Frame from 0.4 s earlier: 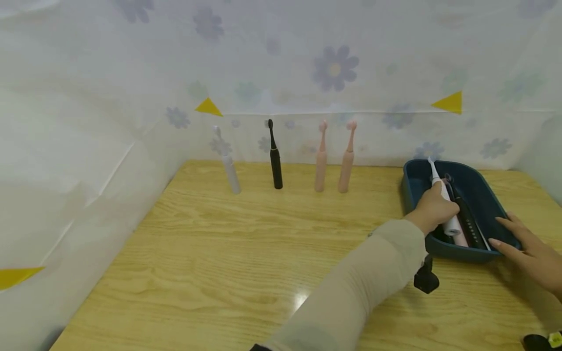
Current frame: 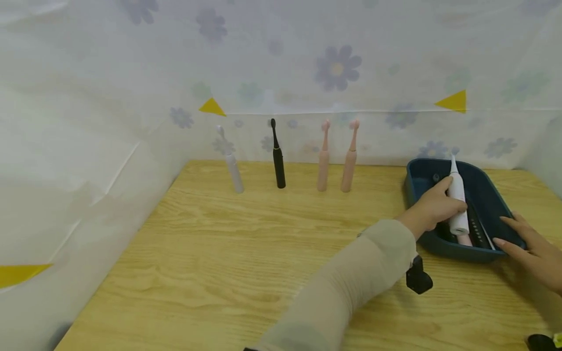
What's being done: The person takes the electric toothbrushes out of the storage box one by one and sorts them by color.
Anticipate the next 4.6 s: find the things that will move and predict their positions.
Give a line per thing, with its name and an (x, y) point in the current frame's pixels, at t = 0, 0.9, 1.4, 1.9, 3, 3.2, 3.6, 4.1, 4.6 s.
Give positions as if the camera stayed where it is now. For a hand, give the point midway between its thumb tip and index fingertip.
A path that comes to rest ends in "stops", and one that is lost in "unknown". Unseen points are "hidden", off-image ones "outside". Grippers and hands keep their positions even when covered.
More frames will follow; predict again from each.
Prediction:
white electric toothbrush: (457, 194) (459, 176) (423, 171) (382, 170) (314, 172) (300, 173) (277, 175) (257, 177) (233, 176)
left hand: (464, 189) (457, 175) (421, 174) (379, 175) (314, 177) (300, 178) (276, 181) (258, 184) (236, 182)

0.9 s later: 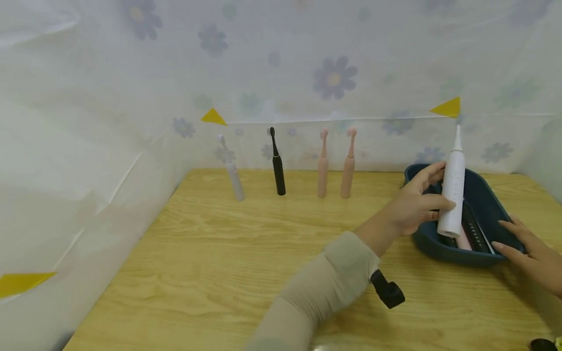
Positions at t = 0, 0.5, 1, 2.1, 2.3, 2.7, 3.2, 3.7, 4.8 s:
white electric toothbrush: (454, 180) (419, 176) (379, 175) (312, 178) (299, 179) (276, 181) (257, 184) (234, 183) (221, 183)
left hand: (452, 179) (416, 178) (376, 180) (312, 182) (299, 184) (276, 187) (258, 190) (237, 189) (225, 187)

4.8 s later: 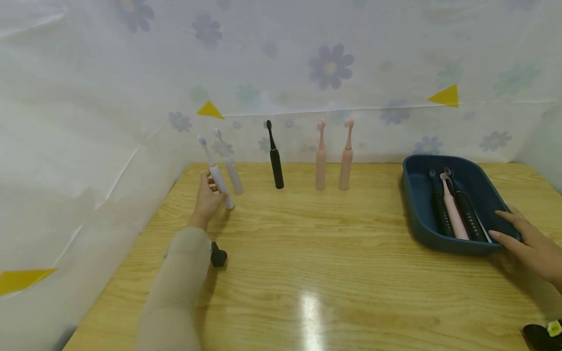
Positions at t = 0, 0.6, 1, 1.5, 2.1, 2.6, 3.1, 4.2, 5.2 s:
left hand: (223, 181) (224, 181) (225, 180) (223, 177) (208, 179) (216, 180) (246, 178) (314, 181) (380, 190)

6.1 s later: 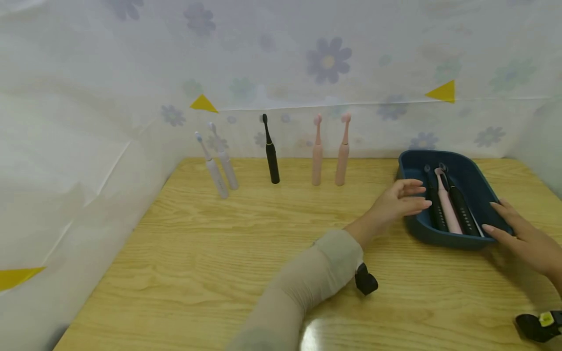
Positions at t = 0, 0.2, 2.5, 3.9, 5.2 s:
black electric toothbrush: (435, 200) (435, 200) hidden (444, 194) (417, 165)
left hand: (427, 191) (438, 191) unknown

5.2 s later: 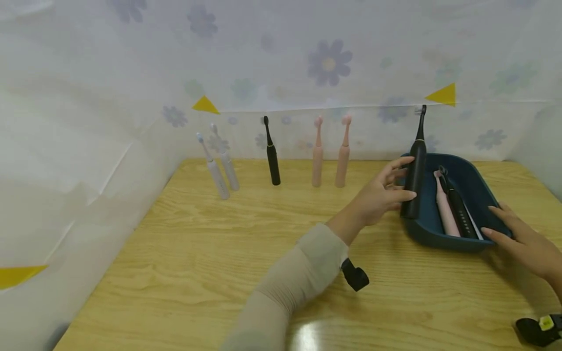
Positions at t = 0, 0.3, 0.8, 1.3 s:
black electric toothbrush: (416, 168) (403, 163) (370, 159) (340, 163)
left hand: (417, 173) (399, 172) (371, 171) (343, 178)

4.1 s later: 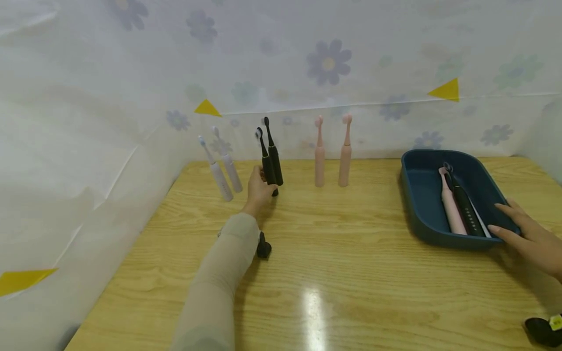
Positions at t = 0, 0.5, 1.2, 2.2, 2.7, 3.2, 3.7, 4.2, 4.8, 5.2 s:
left hand: (275, 177) (274, 176) (272, 172) (277, 175) (312, 177) (350, 181) (378, 189) (412, 192) (437, 191) (459, 193)

